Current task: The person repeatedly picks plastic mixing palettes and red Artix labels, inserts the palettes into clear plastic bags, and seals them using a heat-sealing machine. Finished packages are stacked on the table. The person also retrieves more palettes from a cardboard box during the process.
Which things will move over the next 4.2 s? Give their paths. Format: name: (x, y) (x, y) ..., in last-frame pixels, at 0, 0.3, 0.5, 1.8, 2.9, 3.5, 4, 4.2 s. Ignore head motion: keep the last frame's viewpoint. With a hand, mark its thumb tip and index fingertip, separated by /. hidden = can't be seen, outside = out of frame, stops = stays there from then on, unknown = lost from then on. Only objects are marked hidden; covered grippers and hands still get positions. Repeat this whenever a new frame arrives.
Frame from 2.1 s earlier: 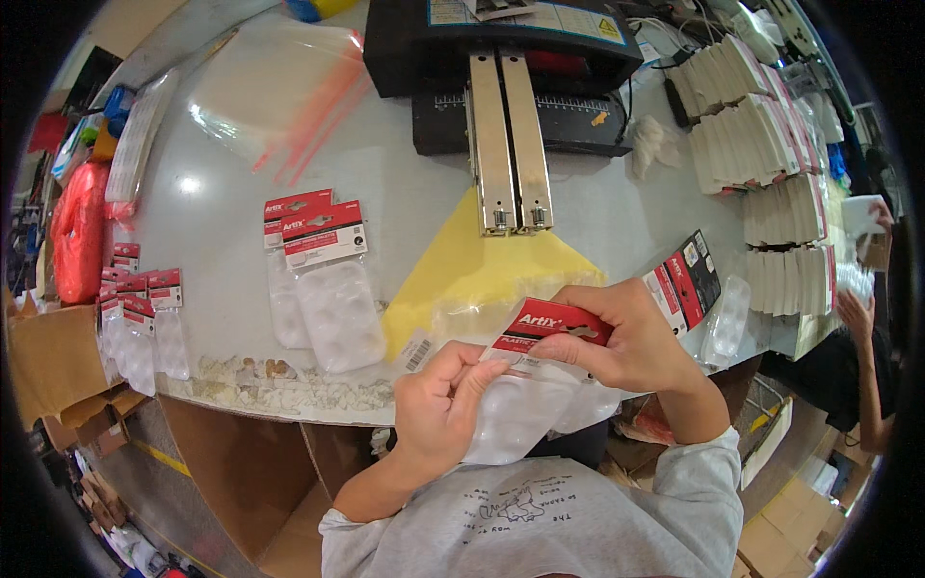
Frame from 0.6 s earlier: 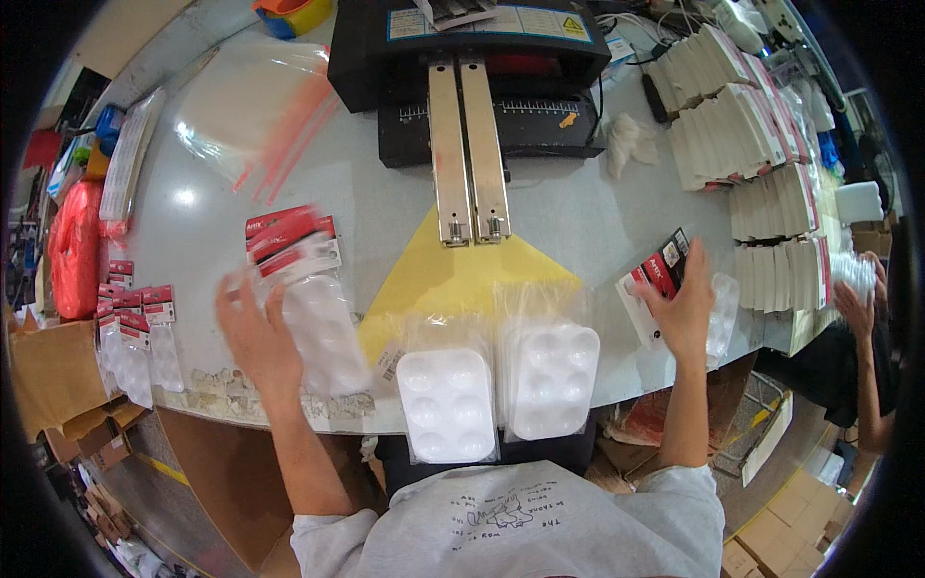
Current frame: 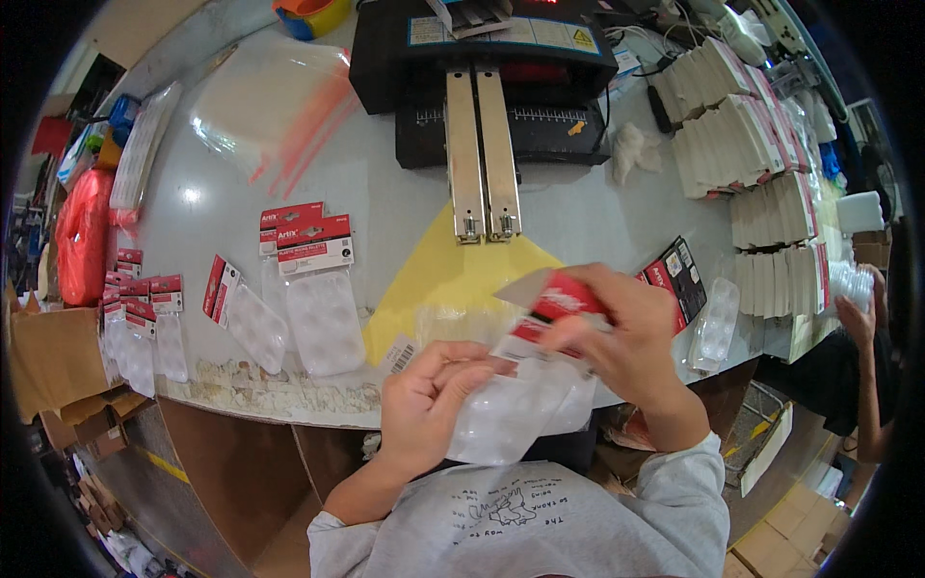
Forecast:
bagged white palette: (506, 409) (492, 405) (496, 406) (469, 329) (324, 316) stops
red Artix label: (556, 315) (530, 332) (526, 330) (455, 226) (309, 233) stops
bagged white palette: hidden hidden hidden (459, 416) (503, 404) (472, 391) (483, 375) (485, 375)
red Artix label: hidden hidden hidden (663, 294) (539, 319) (481, 289) (476, 274) (477, 275)
left hand: (472, 371)/(474, 362) (481, 358)/(477, 355) (483, 351)/(480, 352) (399, 256)/(406, 273) (486, 347)/(485, 345) (427, 307)/(434, 324) (423, 296)/(436, 314) (425, 296)/(434, 318)
right hand: (545, 342)/(572, 291) (510, 326)/(530, 306) (511, 339)/(528, 314) (563, 250)/(573, 244) (531, 338)/(557, 314) (538, 321)/(533, 332) (539, 288)/(534, 302) (542, 292)/(536, 303)

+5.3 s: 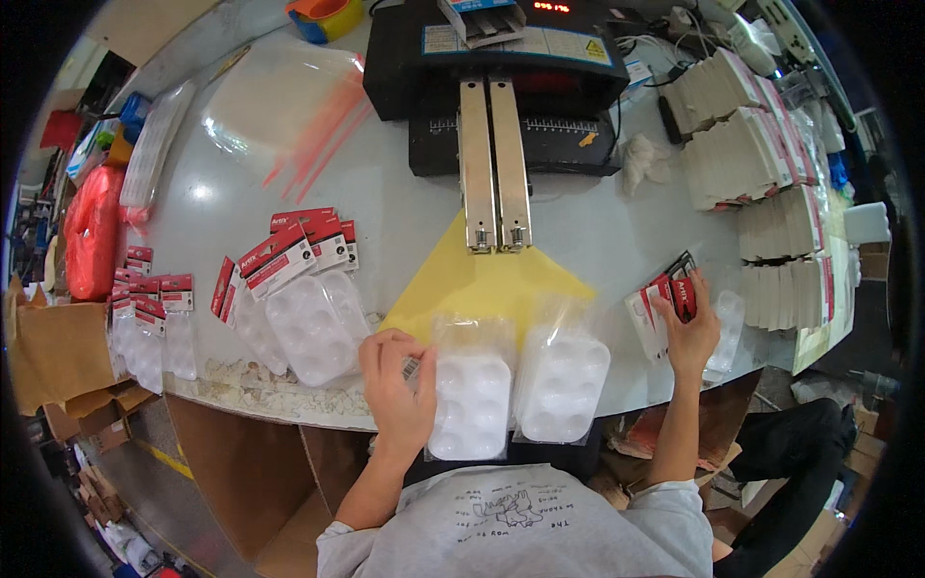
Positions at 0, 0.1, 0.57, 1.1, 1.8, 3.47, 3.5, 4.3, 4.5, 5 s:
bagged white palette: (468, 402) (469, 397) (493, 408) (484, 399) (474, 334) hidden hidden hidden hidden hidden
red Artix label: (662, 308) (685, 305) (531, 336) (492, 306) (462, 235) hidden hidden hidden hidden hidden
bagged white palette: hidden hidden hidden hidden (467, 422) (502, 408) (501, 407) (485, 367) (485, 328) (489, 327)
red Artix label: hidden hidden hidden hidden (674, 306) (536, 334) (536, 333) (480, 275) (465, 232) (469, 232)
left hand: (428, 357)/(412, 352) (427, 354)/(414, 349) (485, 365)/(479, 362) (432, 340)/(443, 350) (410, 261)/(413, 277) (489, 363)/(488, 363) (486, 360)/(485, 360) (436, 294)/(439, 317) (435, 254)/(440, 281) (438, 255)/(443, 280)
right hand: (656, 300)/(693, 273) (662, 296)/(688, 271) (513, 361)/(530, 313) (556, 342)/(550, 350) (579, 258)/(597, 240) (529, 363)/(541, 328) (530, 356)/(543, 324) (537, 299)/(534, 315) (534, 260)/(528, 271) (537, 261)/(531, 270)

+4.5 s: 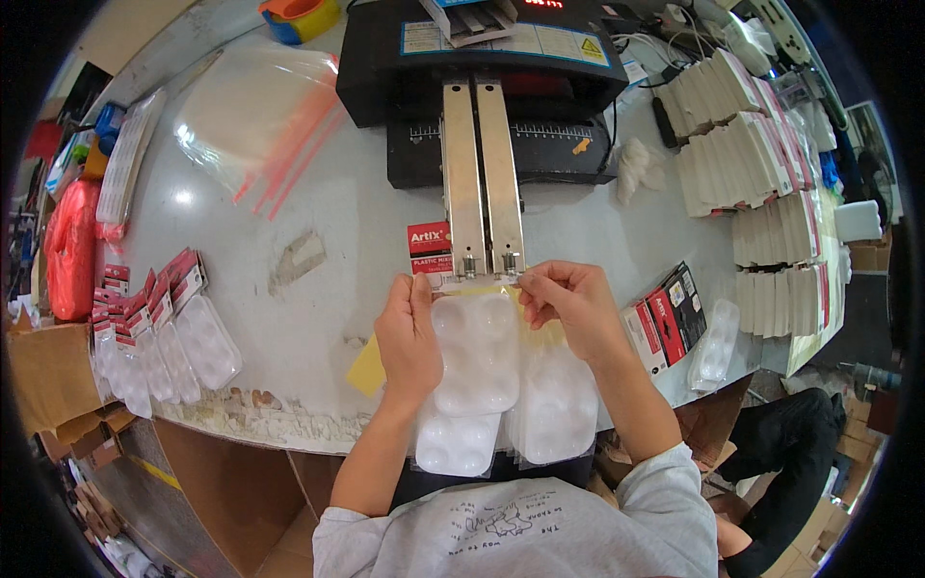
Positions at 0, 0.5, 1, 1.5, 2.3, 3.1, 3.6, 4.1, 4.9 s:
bagged white palette: (474, 353) (481, 355) (318, 351) (264, 353) stops
red Artix label: (451, 251) (455, 250) (271, 277) (229, 288) stops
bagged white palette: (455, 441) (455, 441) (455, 441) (465, 447) (492, 449) (481, 390) (475, 352) (327, 365) (327, 365)
red Artix label: hidden hidden (657, 308) (693, 297) (535, 371) (470, 292) (452, 253) (310, 282) (310, 282)
bagged white palette: hidden hidden hidden hidden hidden (453, 446) (453, 446) (453, 446) (502, 434)
red Artix label: hidden hidden hidden hidden hidden hidden hidden (661, 306) (555, 360)
left hand: (419, 274)/(425, 301) (422, 275)/(427, 300) (346, 334)/(325, 323) (442, 381)/(452, 378) (486, 393)/(481, 394) (425, 321)/(435, 341) (418, 275)/(427, 301) (468, 349)/(443, 328) (495, 397)/(504, 391)
right hand: (525, 278)/(519, 289) (528, 279)/(521, 287) (630, 328)/(691, 278) (670, 296)/(692, 272) (522, 392)/(540, 359) (529, 321)/(528, 339) (521, 275)/(517, 287) (633, 323)/(692, 270) (549, 375)/(559, 339)

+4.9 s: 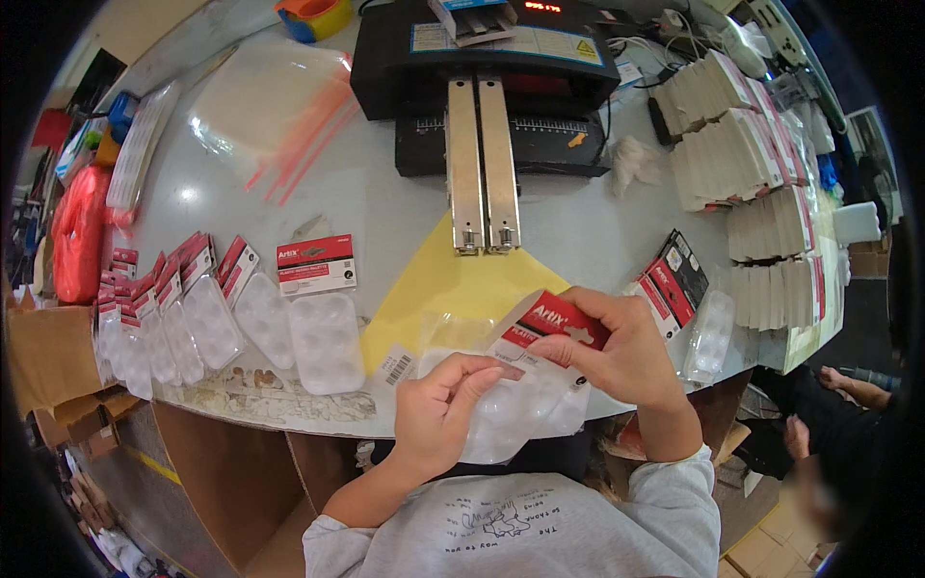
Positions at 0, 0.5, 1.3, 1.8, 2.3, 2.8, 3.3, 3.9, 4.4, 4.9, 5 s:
bagged white palette: (499, 413) (477, 396) (473, 333) (280, 304) stops
red Artix label: (549, 332) (489, 309) (452, 232) (246, 247) stops
bagged white palette: hidden hidden (452, 400) (452, 400) (486, 416) (477, 392) (474, 393) (478, 334) (339, 332) (370, 301) (370, 301)
red Artix label: hidden hidden (660, 287) (664, 289) (519, 335) (489, 310) (483, 313) (457, 238) (320, 251) (329, 238) (329, 238)
left hand: (492, 371)/(500, 368) (438, 340)/(444, 349) (421, 266)/(427, 291) (428, 349)/(412, 342) (477, 367)/(476, 361) (434, 332)/(441, 338) (419, 334)/(432, 340) (420, 263)/(427, 293) (319, 279)/(310, 285) (419, 348)/(417, 359) (419, 347)/(425, 356)
right hand: (543, 350)/(554, 317) (540, 336)/(541, 321) (534, 266)/(529, 269) (657, 298)/(695, 260) (514, 359)/(536, 330) (535, 347)/(534, 352) (535, 351)/(527, 358) (527, 274)/(520, 292) (628, 300)/(682, 241) (654, 299)/(690, 246) (655, 297)/(688, 251)

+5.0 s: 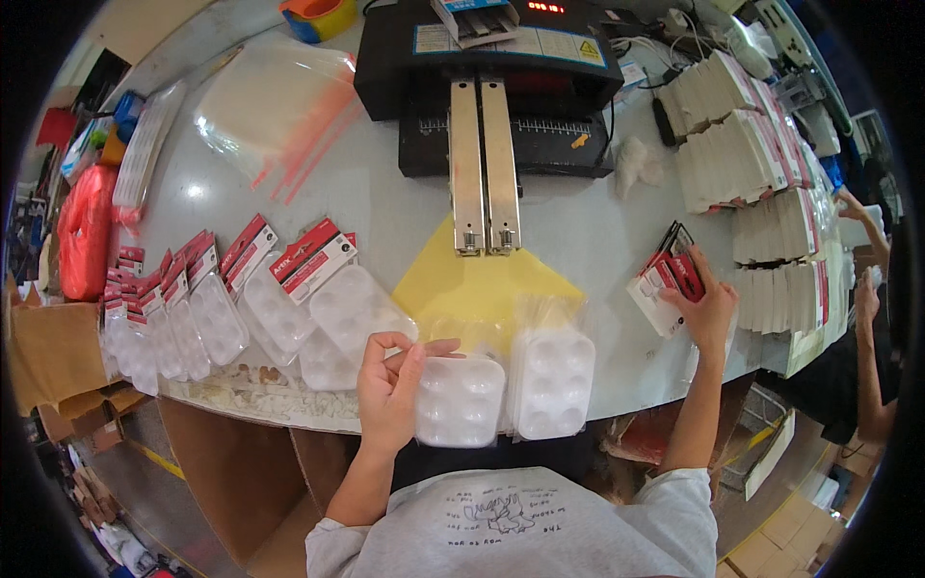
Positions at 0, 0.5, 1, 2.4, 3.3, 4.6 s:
bagged white palette: (460, 397) (494, 403) (487, 380) (472, 338) (255, 324) (255, 324)
red Artix label: (668, 283) (542, 341) (489, 311) (465, 257) (222, 267) (222, 267)
bagged white palette: hidden hidden hidden (457, 394) (457, 394) (496, 399)
red Artix label: hidden hidden hidden (661, 285) (661, 285) (534, 334)
left hand: (421, 347)/(427, 355) (496, 367)/(497, 363) (436, 338)/(445, 340) (425, 275)/(433, 300) (381, 339)/(366, 289) (489, 361)/(488, 365)
right hand: (658, 299)/(692, 253) (533, 362)/(543, 323) (541, 346)/(540, 344) (526, 284)/(517, 298) (644, 313)/(697, 247) (528, 359)/(541, 323)

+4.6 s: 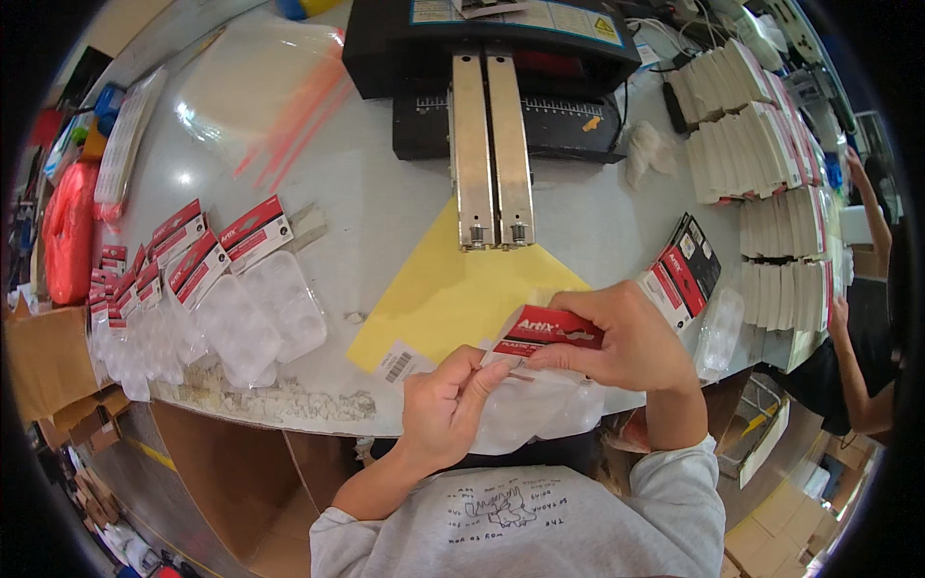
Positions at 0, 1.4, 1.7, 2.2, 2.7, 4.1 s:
bagged white palette: (506, 410) (368, 342) (335, 348) stops
red Artix label: (546, 338) (368, 255) (329, 263) stops
bagged white palette: (569, 403) (569, 403) (569, 403) (537, 398) (515, 418) (484, 327)
red Artix label: hidden (672, 271) (672, 273) (652, 316) (546, 337) (463, 226)
left hand: (495, 364)/(493, 367) (346, 279)/(334, 277) (542, 339)/(522, 327) (506, 358)/(514, 353) (489, 365)/(485, 368) (418, 255)/(427, 281)
right hand: (538, 364)/(552, 323) (637, 280)/(690, 227) (652, 301)/(701, 230) (630, 325)/(640, 283) (543, 353)/(552, 321) (543, 251)/(532, 268)

